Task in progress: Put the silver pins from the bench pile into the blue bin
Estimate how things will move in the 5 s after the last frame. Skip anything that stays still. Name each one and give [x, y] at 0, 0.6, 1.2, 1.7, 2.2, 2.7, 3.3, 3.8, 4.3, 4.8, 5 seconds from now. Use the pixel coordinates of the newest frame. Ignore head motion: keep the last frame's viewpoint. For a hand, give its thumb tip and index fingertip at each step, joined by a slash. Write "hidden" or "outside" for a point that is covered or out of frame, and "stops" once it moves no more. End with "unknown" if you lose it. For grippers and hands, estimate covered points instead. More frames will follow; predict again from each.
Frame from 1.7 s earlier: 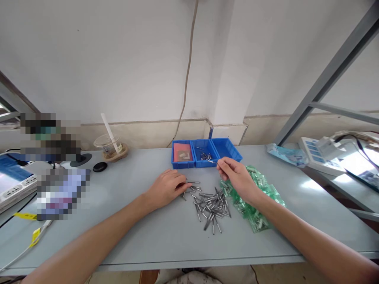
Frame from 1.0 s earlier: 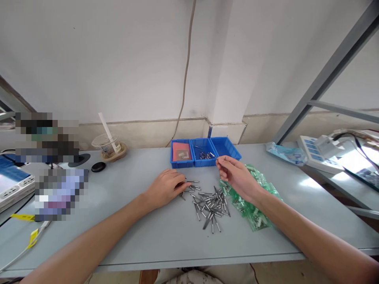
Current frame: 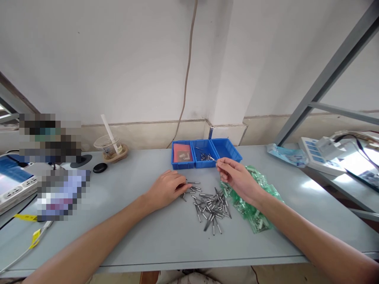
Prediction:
pile of silver pins: [211, 207] [211, 207] [211, 207] [211, 207] [211, 207] [211, 207] [211, 207] [211, 207] [209, 205] [205, 202] [205, 202]
left hand: [191, 185]/[180, 190] [190, 185]/[180, 190] [190, 185]/[181, 190] [191, 185]/[180, 190] [191, 186]/[180, 190] [190, 185]/[180, 190] [190, 186]/[180, 190] [191, 185]/[181, 189] [190, 184]/[186, 183] stops
right hand: [218, 161]/[219, 168] [221, 158]/[226, 170] [221, 160]/[220, 167] [216, 163]/[220, 168] [216, 164]/[221, 168] [220, 160]/[219, 165] [220, 160]/[219, 164] [217, 163]/[216, 166] [204, 194]/[194, 188] [202, 207]/[195, 189] [206, 225]/[193, 185]

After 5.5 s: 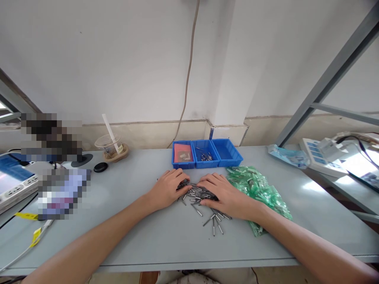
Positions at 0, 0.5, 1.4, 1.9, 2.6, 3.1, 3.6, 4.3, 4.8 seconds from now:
pile of silver pins: [201, 196] [205, 198] [210, 202] stops
left hand: [190, 186]/[189, 183] [191, 187]/[188, 184] [190, 186]/[187, 185] [189, 184]/[187, 186] [187, 180]/[187, 184] [187, 179]/[185, 185] [187, 182]/[186, 186] [188, 182]/[184, 188] [190, 185]/[190, 182]
right hand: [202, 203]/[194, 189] [204, 190]/[199, 187] [211, 177]/[206, 179] [211, 179]/[211, 180] [211, 178]/[211, 180] [211, 178]/[212, 180] [211, 178]/[212, 180] [211, 178]/[212, 180] [213, 175]/[210, 177]

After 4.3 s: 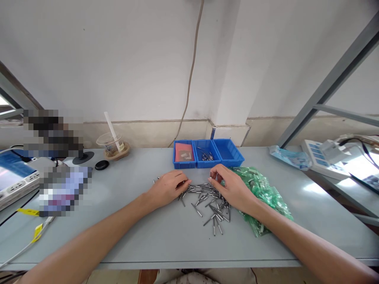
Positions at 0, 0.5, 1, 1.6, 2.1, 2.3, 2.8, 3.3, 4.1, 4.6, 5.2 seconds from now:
silver pin: [212, 176] [213, 174] [213, 173] [213, 172] [213, 172] [213, 172] [213, 171] [215, 170] stops
right hand: [212, 178]/[213, 179] [214, 175]/[212, 177] [214, 174]/[210, 177] [216, 174]/[209, 176] [217, 174]/[208, 175] [217, 174]/[207, 173] [218, 172]/[207, 169] [221, 171]/[209, 169] [220, 170]/[211, 169] [221, 170]/[211, 169] [218, 173]/[211, 170]

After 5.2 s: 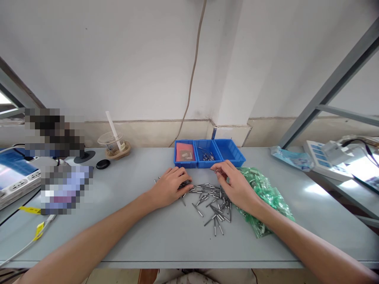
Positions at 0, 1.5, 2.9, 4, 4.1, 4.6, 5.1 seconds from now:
right hand: [219, 173]/[212, 171] [221, 170]/[212, 169] [221, 168]/[214, 168] [220, 169]/[212, 168] [220, 169]/[212, 167] [217, 171]/[216, 176] [214, 174]/[224, 181]

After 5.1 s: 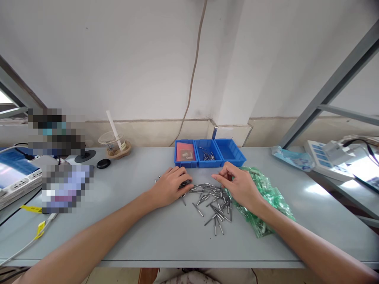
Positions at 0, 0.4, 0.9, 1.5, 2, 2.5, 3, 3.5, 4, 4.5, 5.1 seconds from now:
silver pin: [220, 174] [222, 169] [221, 168] [222, 166] [215, 168] [214, 170] [216, 163] [219, 161] stops
right hand: [215, 174]/[225, 181] [220, 167]/[225, 175] [220, 168]/[224, 178] [222, 167]/[218, 168] [217, 171]/[218, 172] [217, 172]/[220, 175] [219, 166]/[218, 172] [220, 163]/[221, 172] [223, 160]/[228, 173] [221, 161]/[220, 169] [223, 160]/[223, 171]

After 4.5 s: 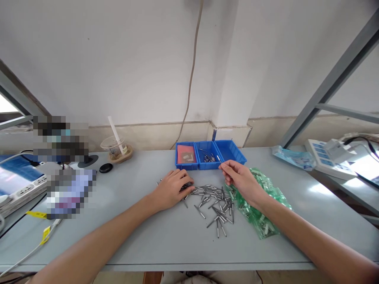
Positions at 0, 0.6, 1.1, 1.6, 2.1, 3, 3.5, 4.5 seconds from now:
left hand: [193, 187]/[192, 185] [194, 188]/[193, 185] [193, 188]/[193, 185] [193, 187]/[193, 186] [193, 187]/[193, 185] [193, 187]/[192, 185] [192, 186]/[192, 185] [186, 182]/[189, 187]
right hand: [221, 163]/[221, 170] [223, 162]/[224, 172] [224, 161]/[223, 167] [223, 161]/[220, 165] [214, 171]/[213, 173] [208, 187]/[209, 187] [210, 185]/[209, 188] [214, 176]/[214, 179]

